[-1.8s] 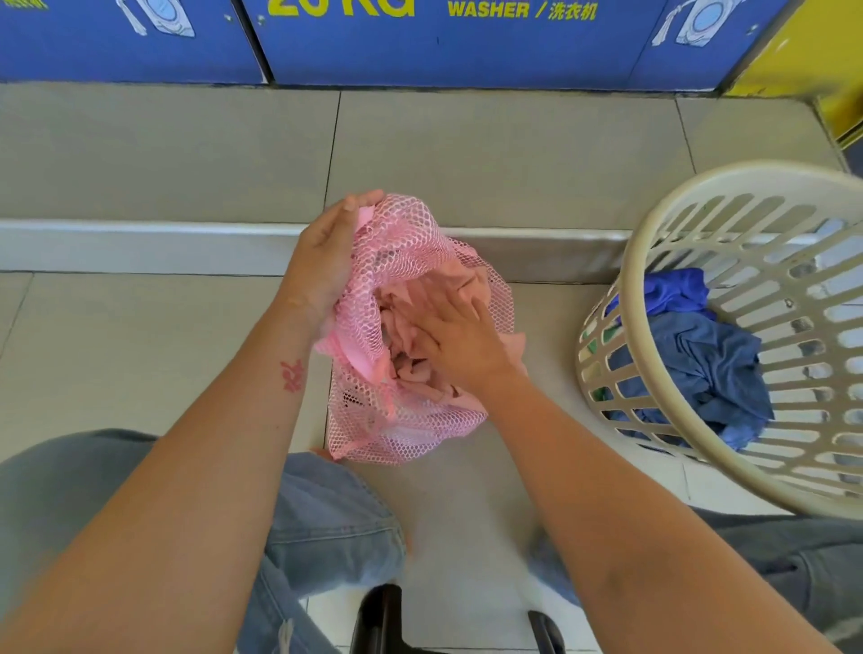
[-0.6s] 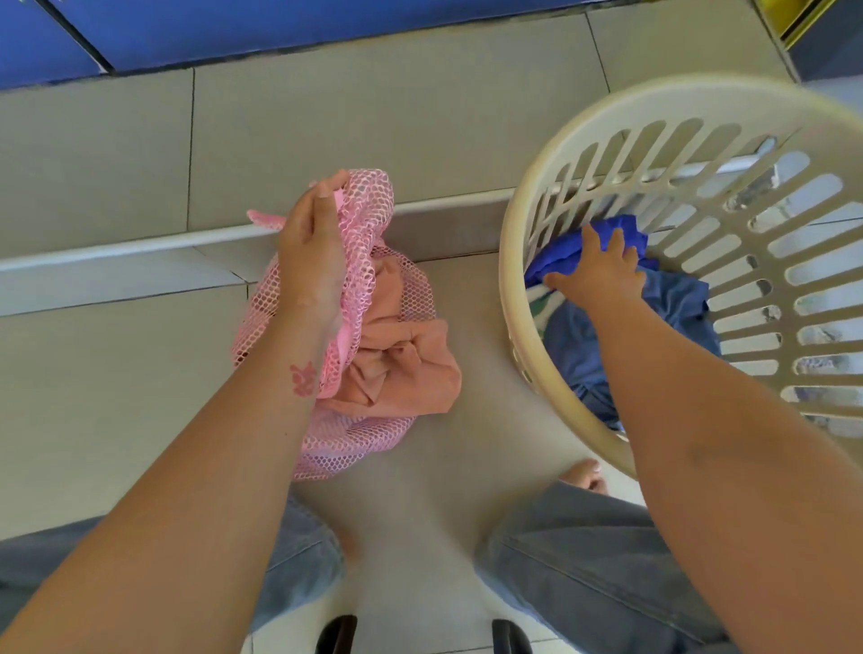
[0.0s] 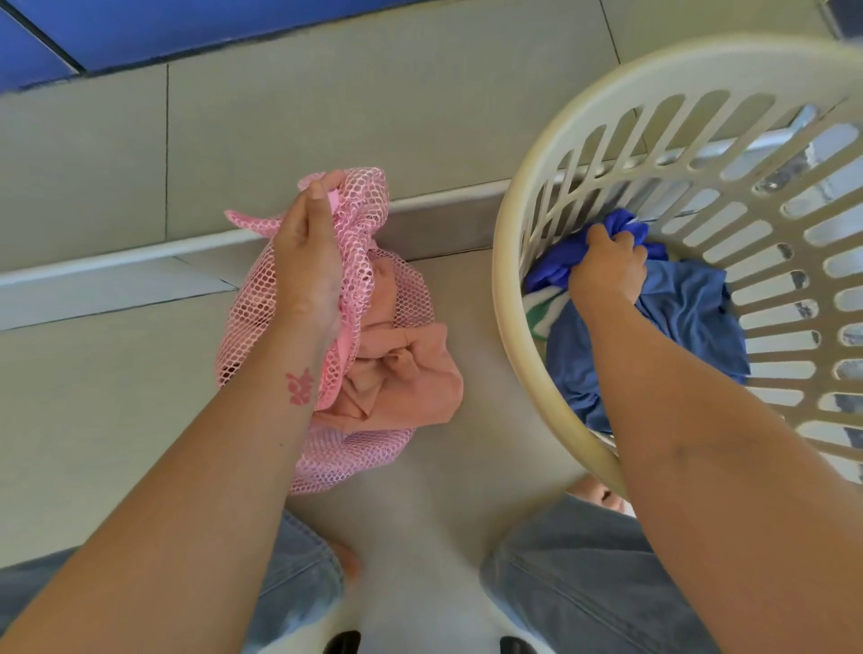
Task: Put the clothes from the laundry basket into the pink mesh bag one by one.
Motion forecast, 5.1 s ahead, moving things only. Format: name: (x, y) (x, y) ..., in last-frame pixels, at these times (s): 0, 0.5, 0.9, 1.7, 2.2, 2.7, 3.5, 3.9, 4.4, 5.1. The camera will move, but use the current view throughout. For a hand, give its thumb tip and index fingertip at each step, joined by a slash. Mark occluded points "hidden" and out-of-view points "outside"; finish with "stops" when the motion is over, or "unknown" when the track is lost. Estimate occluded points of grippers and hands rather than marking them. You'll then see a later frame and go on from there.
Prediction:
pink mesh laundry bag: (344, 334) (316, 361) (239, 390) (216, 372) (221, 376) (219, 351) (277, 307) (286, 357) (338, 369) (333, 369)
peach garment: (398, 367) (398, 367) (398, 367) (367, 358) (272, 324) (387, 287) stops
royal blue garment: (587, 251) (622, 162) (300, 302) (332, 291) stops
left hand: (318, 182)/(350, 173) (229, 182)/(274, 163) (98, 210)/(147, 188) (8, 218)/(72, 195) (51, 232)/(120, 209) outside/(11, 198) outside outside/(33, 167) (299, 360)/(203, 284) (204, 291)/(164, 242)
right hand: (593, 268)/(599, 241) (665, 169)/(682, 163) (309, 325)/(323, 310) (369, 375)/(422, 332) (229, 314)/(228, 304) (342, 304)/(355, 269) (447, 265)/(447, 262) (440, 265)/(443, 261) (406, 315)/(428, 262) (365, 306)/(368, 251)

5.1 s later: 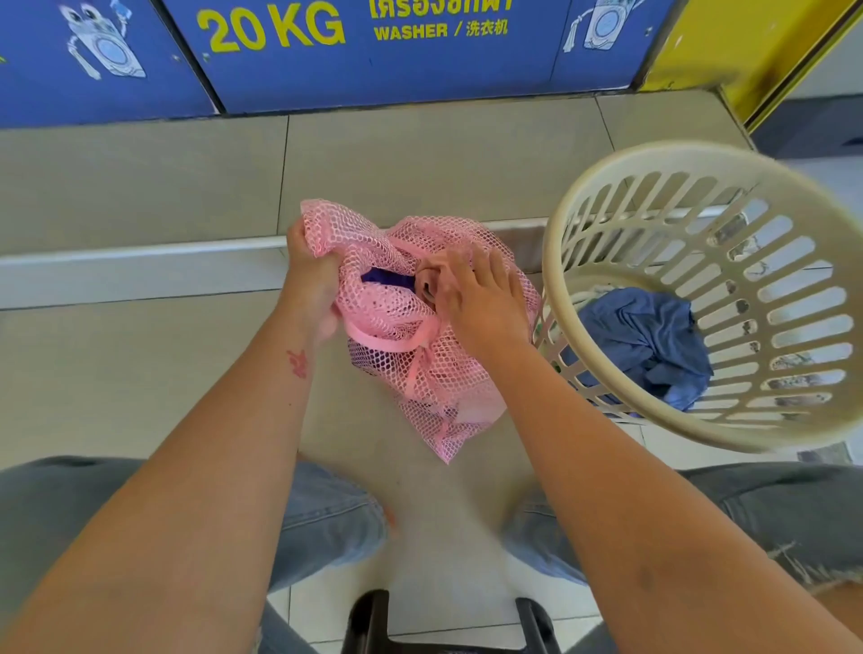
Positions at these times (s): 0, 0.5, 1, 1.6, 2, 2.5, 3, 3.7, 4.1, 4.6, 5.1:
pink mesh laundry bag: (421, 324) (430, 329) (429, 331) (461, 319) (468, 312) (467, 314) (458, 313) (435, 308) (428, 310) (444, 321) (467, 317)
slate blue garment: (645, 345) (645, 345) (645, 345) (645, 345) (645, 345) (627, 350) (664, 199) (420, 300) (407, 316) (442, 343) (442, 343)
left hand: (349, 253)/(323, 219) (355, 265)/(395, 238) (395, 262)/(373, 227) (403, 222)/(399, 215) (434, 221)/(428, 214) (445, 218)/(440, 214) (378, 200)/(382, 193) (323, 194)/(340, 192) (317, 203)/(334, 201) (354, 204)/(363, 203) (393, 222)/(395, 219)
right hand: (451, 279)/(454, 245) (457, 295)/(459, 265) (459, 269)/(474, 235) (603, 294)/(650, 270) (589, 328)/(655, 298) (636, 328)/(647, 315) (731, 181)/(749, 171) (406, 337)/(412, 335) (401, 321)/(402, 285) (483, 231)/(504, 184) (574, 311)/(627, 275)

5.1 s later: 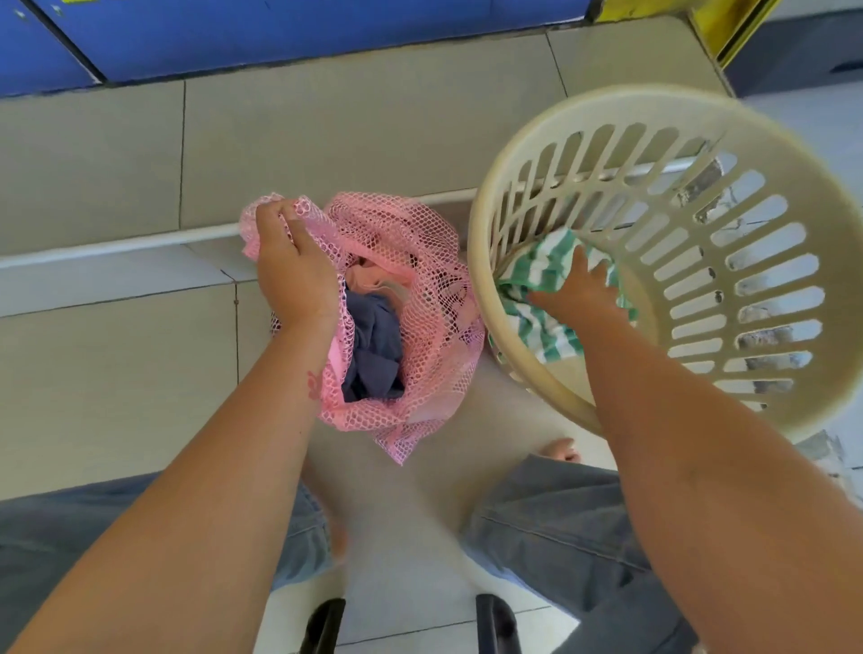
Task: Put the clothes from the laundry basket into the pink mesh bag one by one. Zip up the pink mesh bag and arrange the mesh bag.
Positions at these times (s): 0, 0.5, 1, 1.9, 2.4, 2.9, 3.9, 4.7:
pink mesh laundry bag: (391, 317) (389, 301) (385, 306) (342, 333) (340, 329) (331, 327) (334, 317) (343, 326)
green and white striped cloth: (560, 297) (563, 280) (551, 266) (264, 338) (263, 349) (274, 338) (163, 416) (163, 416)
left hand: (283, 214)/(291, 207) (326, 228)/(331, 229) (315, 212)/(322, 210) (171, 224)/(194, 208) (201, 225)/(227, 209) (194, 241)/(215, 219) (232, 308)/(254, 266) (213, 70)/(236, 75)
right hand: (525, 292)/(583, 246) (502, 318)/(550, 255) (569, 269)/(576, 240) (357, 329)/(366, 274) (301, 336)/(302, 309) (308, 312)/(318, 282) (383, 130)/(387, 126) (384, 154)/(375, 158)

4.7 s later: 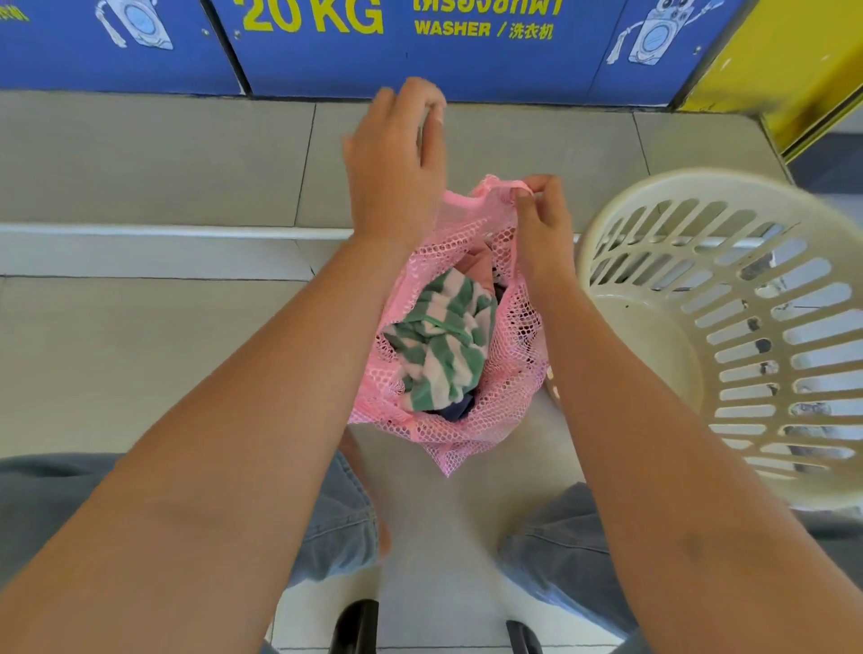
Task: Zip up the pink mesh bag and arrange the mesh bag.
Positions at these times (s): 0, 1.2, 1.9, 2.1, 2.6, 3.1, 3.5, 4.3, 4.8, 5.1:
pink mesh laundry bag: (458, 330) (453, 338) (451, 340) (451, 342) (436, 321) (445, 350) (431, 326) (436, 321) (434, 338) (427, 324)
left hand: (427, 111)/(434, 116) (479, 192)/(470, 211) (491, 196)/(474, 234) (474, 208)/(466, 229) (395, 98)/(397, 118) (470, 248)/(450, 272) (425, 164)/(423, 185) (426, 196)/(414, 211) (469, 271)/(451, 282) (431, 178)/(413, 202)
right hand: (519, 193)/(515, 196) (479, 201)/(482, 214) (481, 219)/(486, 215) (479, 221)/(486, 218) (498, 271)/(502, 255) (475, 272)/(496, 262) (471, 294)/(484, 275) (468, 334)/(477, 312) (463, 321)/(482, 307) (445, 327)/(469, 310)

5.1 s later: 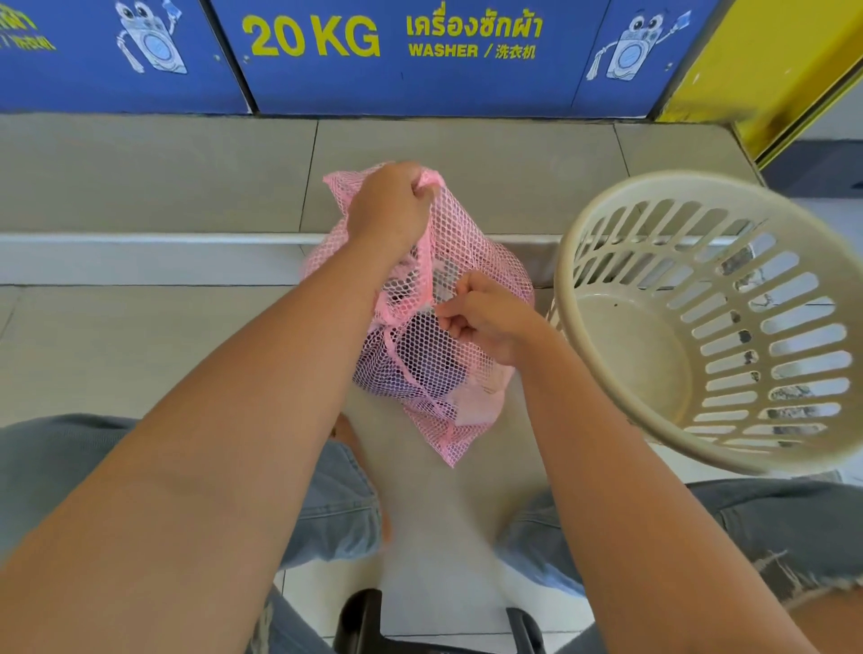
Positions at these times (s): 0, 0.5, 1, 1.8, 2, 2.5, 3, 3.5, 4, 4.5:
pink mesh laundry bag: (425, 313) (426, 320) (426, 321) (423, 323) (408, 312) (392, 317) (383, 328) (379, 322) (368, 247) (395, 89)
left hand: (426, 181)/(410, 201) (458, 232)/(396, 217) (439, 257)/(412, 259) (411, 236)/(394, 260) (407, 243)/(356, 228) (406, 324)/(345, 283) (350, 324)/(294, 293) (339, 289)/(297, 282) (286, 155)/(221, 153) (328, 22)/(282, 10)
right hand: (441, 316)/(462, 299) (436, 300)/(459, 286) (412, 303)/(420, 295) (445, 282)/(435, 281) (362, 302)/(356, 302) (448, 323)/(466, 305) (462, 312)/(512, 317) (433, 292)/(480, 271) (469, 193)/(498, 184) (512, 6)/outside

